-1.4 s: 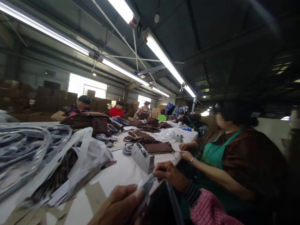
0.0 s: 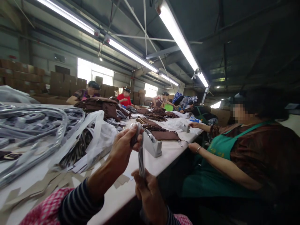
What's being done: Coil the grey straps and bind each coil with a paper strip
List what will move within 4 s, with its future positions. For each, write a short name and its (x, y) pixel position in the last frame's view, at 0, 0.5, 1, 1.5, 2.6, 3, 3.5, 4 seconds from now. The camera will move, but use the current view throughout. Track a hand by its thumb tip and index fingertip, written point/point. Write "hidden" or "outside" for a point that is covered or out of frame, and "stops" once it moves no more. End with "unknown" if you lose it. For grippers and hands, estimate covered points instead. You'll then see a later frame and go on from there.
grey plastic-wrapped strap: (139, 137) (130, 171) (128, 146) (137, 147) (142, 167) (141, 165) (136, 157) (136, 158)
left hand: (141, 126)/(143, 134) (130, 183)/(124, 189) (130, 133)/(133, 145) (140, 157)/(137, 162) (137, 170)/(136, 172) (136, 173)/(141, 169) (133, 171)/(139, 164) (130, 165)/(135, 162)
right hand: (136, 172)/(132, 181) (158, 161)/(157, 161) (133, 165)/(129, 166) (132, 177)/(129, 179) (146, 170)/(145, 167) (142, 172)/(142, 167) (136, 171)/(137, 165) (138, 166)/(140, 162)

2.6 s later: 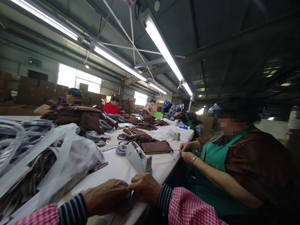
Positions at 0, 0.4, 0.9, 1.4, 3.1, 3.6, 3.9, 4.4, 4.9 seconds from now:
grey plastic-wrapped strap: (127, 195) (125, 194) (119, 183) (119, 184) (70, 161) (54, 156) (62, 161) (72, 165) (85, 168)
tan paper strip: hidden hidden hidden hidden hidden (88, 207) (85, 204) (96, 186) (107, 178)
left hand: (119, 203)/(118, 205) (118, 209)/(125, 200) (114, 205)/(122, 192) (111, 196)/(118, 190) (77, 154)/(71, 162) (61, 143)/(54, 147) (69, 148)/(65, 156) (77, 152)/(74, 160) (89, 159)/(86, 165)
right hand: (132, 199)/(131, 194) (127, 204)/(127, 195) (118, 204)/(120, 193) (122, 194)/(125, 188) (107, 196)/(109, 194) (88, 213)/(93, 205) (93, 203)/(94, 203) (107, 191)/(105, 195) (114, 182)/(112, 189)

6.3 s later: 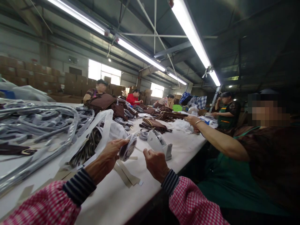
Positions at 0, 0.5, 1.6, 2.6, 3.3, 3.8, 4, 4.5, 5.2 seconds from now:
grey plastic-wrapped strap: (128, 148) (126, 148) hidden (140, 169) (146, 169) (144, 172) (142, 171) (143, 168) (144, 163)
tan paper strip: (139, 150) (132, 154) (142, 163) (144, 169) (144, 167) (143, 171) (142, 168) (144, 173) (143, 166)
right hand: (148, 155)/(146, 155) (139, 158)/(136, 156) (146, 167)/(143, 161) (144, 174)/(143, 168) (140, 173)/(143, 170) (144, 169)/(144, 170) (145, 169)/(144, 171) (148, 180)/(145, 177) (169, 147)/(166, 146)

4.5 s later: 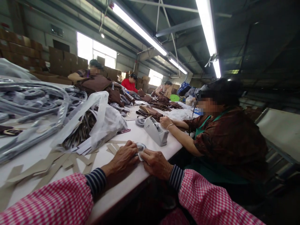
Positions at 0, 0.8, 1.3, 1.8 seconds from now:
grey plastic-wrapped strap: (140, 151) (140, 148) (126, 129) (120, 122)
tan paper strip: (140, 156) (139, 150) (128, 126) (122, 113)
left hand: (141, 156)/(139, 160) (140, 152)/(138, 155) (128, 126)/(128, 131) (120, 117)/(119, 118)
right hand: (143, 162)/(141, 160) (165, 134)/(163, 132) unknown

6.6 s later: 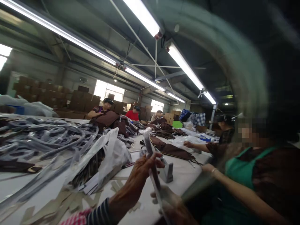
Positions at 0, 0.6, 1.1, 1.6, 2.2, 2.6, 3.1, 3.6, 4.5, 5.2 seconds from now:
grey plastic-wrapped strap with gold clasp: (151, 159) (150, 176) (150, 172) (150, 168) (150, 161) (157, 161) (159, 168) (160, 174) (174, 186) (177, 190)
left hand: (154, 154)/(158, 157) (152, 157)/(150, 160) (150, 152)/(147, 150) (149, 148)/(145, 148) (150, 147)/(147, 149) (142, 140)/(142, 141) (152, 164)/(149, 170) (152, 166)/(149, 173) (164, 185)/(165, 191) (173, 188)/(174, 196)
right hand: (158, 191)/(151, 191) (158, 215)/outside (157, 195)/(147, 206) (156, 178)/(149, 189) (152, 161)/(149, 174) (161, 169)/(163, 179) (165, 174)/(166, 180) (169, 176)/(169, 176) (179, 184)/(186, 201) (181, 187)/(185, 206)

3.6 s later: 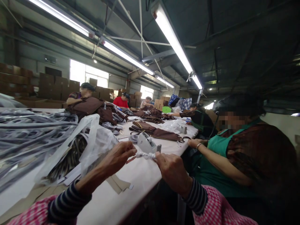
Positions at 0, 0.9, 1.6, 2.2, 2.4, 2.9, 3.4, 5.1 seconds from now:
grey plastic-wrapped strap with gold clasp: (147, 156) (160, 164) (163, 168) (162, 169) (161, 169) (161, 163) (165, 170) (167, 168)
left hand: (139, 150)/(136, 156) (150, 166)/(151, 171) (159, 168)/(159, 174) (153, 167)/(153, 173) (155, 168)/(152, 177) (149, 164)/(147, 171) (163, 172)/(161, 186) (157, 180)/(154, 188)
right hand: (156, 156)/(156, 157) (165, 163)/(171, 175) (167, 165)/(170, 179) (167, 168)/(170, 181) (165, 168)/(172, 182) (174, 164)/(173, 170) (174, 166)/(170, 161) (175, 176)/(168, 161)

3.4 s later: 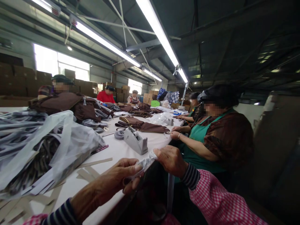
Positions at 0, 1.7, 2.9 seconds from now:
grey plastic-wrapped strap with gold clasp: (147, 162) (149, 159) (133, 165)
left hand: (144, 164)/(142, 178) (138, 173)/(136, 180) (120, 167)/(120, 175)
right hand: (156, 157)/(153, 152) (155, 166)/(151, 153) (132, 166)/(132, 162)

